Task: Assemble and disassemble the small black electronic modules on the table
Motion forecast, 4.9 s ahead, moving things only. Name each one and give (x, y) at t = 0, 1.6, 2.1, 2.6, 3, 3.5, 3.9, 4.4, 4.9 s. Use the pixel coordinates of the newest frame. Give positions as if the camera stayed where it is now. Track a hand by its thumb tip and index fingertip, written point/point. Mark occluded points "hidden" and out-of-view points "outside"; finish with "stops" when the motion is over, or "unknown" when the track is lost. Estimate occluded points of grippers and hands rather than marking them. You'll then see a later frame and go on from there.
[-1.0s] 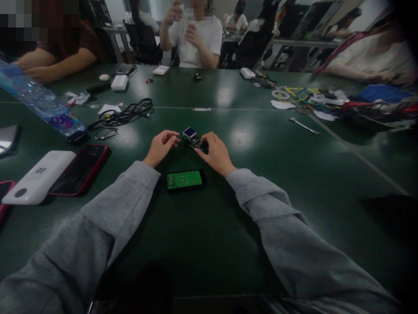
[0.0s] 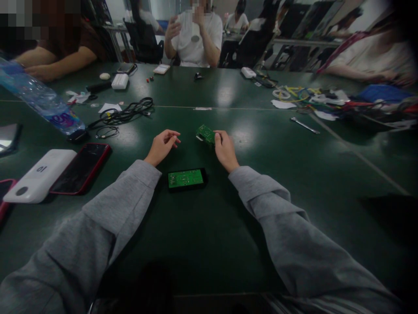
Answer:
green circuit board with small screen: (206, 134) hidden hidden (355, 175) (202, 137) (197, 141) (194, 145) (195, 145) hidden
black plastic module case: (392, 214) hidden hidden (349, 178) (202, 141) (198, 144) (195, 146) (197, 145) (206, 137)
left hand: (176, 137)/(179, 136) (177, 139)/(180, 138) (178, 140)/(181, 139) (179, 141)/(182, 140) (178, 136)/(176, 128) (184, 142)/(184, 133) stops

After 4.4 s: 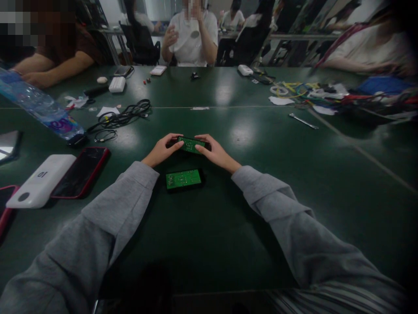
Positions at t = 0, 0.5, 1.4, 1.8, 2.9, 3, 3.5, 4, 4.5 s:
green circuit board with small screen: (193, 145) hidden hidden hidden hidden hidden (198, 138) (198, 138) (196, 135)
black plastic module case: (193, 146) (201, 137) (195, 134) (197, 137) (196, 137) (197, 134) (219, 124) (216, 133) (216, 130)
left hand: (183, 144)/(184, 137) (181, 143)/(181, 135) (181, 146)/(183, 142) (182, 151)/(185, 147) stops
right hand: (196, 147)/(195, 138) (204, 143)/(205, 131) (197, 151)/(189, 138) (200, 148)/(199, 130) (199, 149)/(199, 131) (201, 145)/(202, 126) (220, 135)/(226, 118) (218, 135)/(222, 123) (195, 151)/(195, 141)

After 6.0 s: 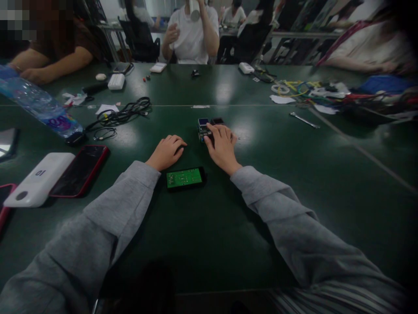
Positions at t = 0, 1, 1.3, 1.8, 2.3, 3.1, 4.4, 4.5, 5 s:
green circuit board with small screen: (184, 178) (184, 178) (184, 178) hidden hidden hidden (168, 132) (168, 130) hidden
black plastic module case: (186, 181) (186, 181) (186, 181) (191, 176) (163, 138) (168, 137) (163, 131) (161, 130) (156, 124)
left hand: (183, 149)/(186, 145) (182, 146)/(186, 143) (197, 143)/(199, 138) (185, 179)/(203, 168) (164, 145)/(174, 133) (173, 143)/(176, 137) (167, 140)/(163, 121) (165, 139)/(157, 121) (158, 138)/(164, 128)
right hand: (208, 136)/(209, 125) (217, 138)/(215, 123) (218, 136)/(217, 121) (218, 136)/(214, 125) stops

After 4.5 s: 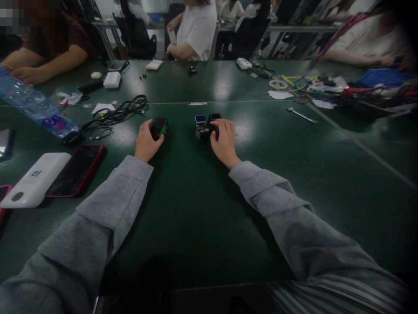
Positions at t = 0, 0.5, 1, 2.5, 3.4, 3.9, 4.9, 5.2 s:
green circuit board with small screen: (165, 128) hidden hidden (155, 126) (154, 127) (158, 128) (160, 128) (161, 128)
black plastic module case: (158, 128) (152, 122) (155, 125) (172, 129) (172, 123) (180, 123) (181, 128) (181, 128)
left hand: (162, 137)/(153, 119) (154, 137)/(160, 126) (158, 136)/(158, 121) (153, 128)/(153, 122) (154, 128)/(153, 122) (160, 131)/(157, 123) (160, 129)/(159, 124) (167, 134)/(168, 127)
right hand: (215, 134)/(210, 124) (215, 134)/(210, 124) (215, 134)/(210, 124) (188, 146)/(176, 134) (176, 140)/(164, 131) (178, 138)/(170, 130) (203, 141)/(197, 130) (202, 141)/(198, 130)

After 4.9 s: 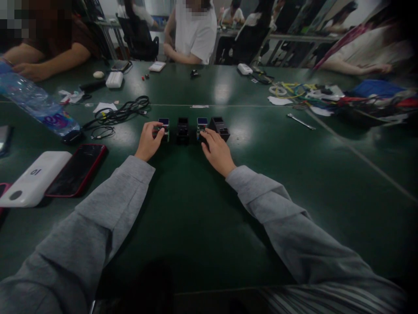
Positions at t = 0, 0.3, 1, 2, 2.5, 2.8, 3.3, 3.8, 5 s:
left hand: (162, 131)/(162, 125) (169, 135)/(171, 129) (177, 147)/(186, 133) (175, 143)/(182, 134) (175, 142)/(181, 133) (175, 142)/(181, 132) (175, 139)/(176, 128) (172, 141)/(165, 123) (173, 144)/(167, 122)
right hand: (205, 144)/(200, 133) (204, 144)/(201, 133) (204, 143)/(199, 132) (218, 131)/(218, 125) (216, 134)/(222, 123) (205, 141)/(202, 128) (205, 141)/(202, 132) (205, 141)/(203, 132) (185, 155)/(179, 141)

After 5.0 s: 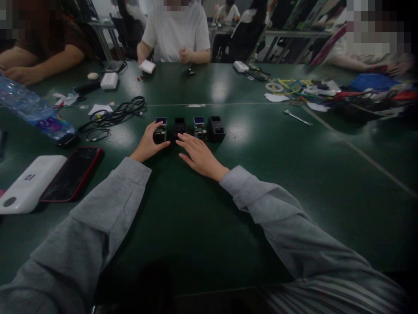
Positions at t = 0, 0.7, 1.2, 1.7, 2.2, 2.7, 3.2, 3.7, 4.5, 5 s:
right hand: (181, 155)/(175, 142) (201, 140)/(196, 131) (210, 135)/(206, 126) (212, 137)/(209, 131) (222, 139)/(222, 129) (224, 141)/(224, 128) (222, 142)/(222, 128) (219, 144)/(222, 128) stops

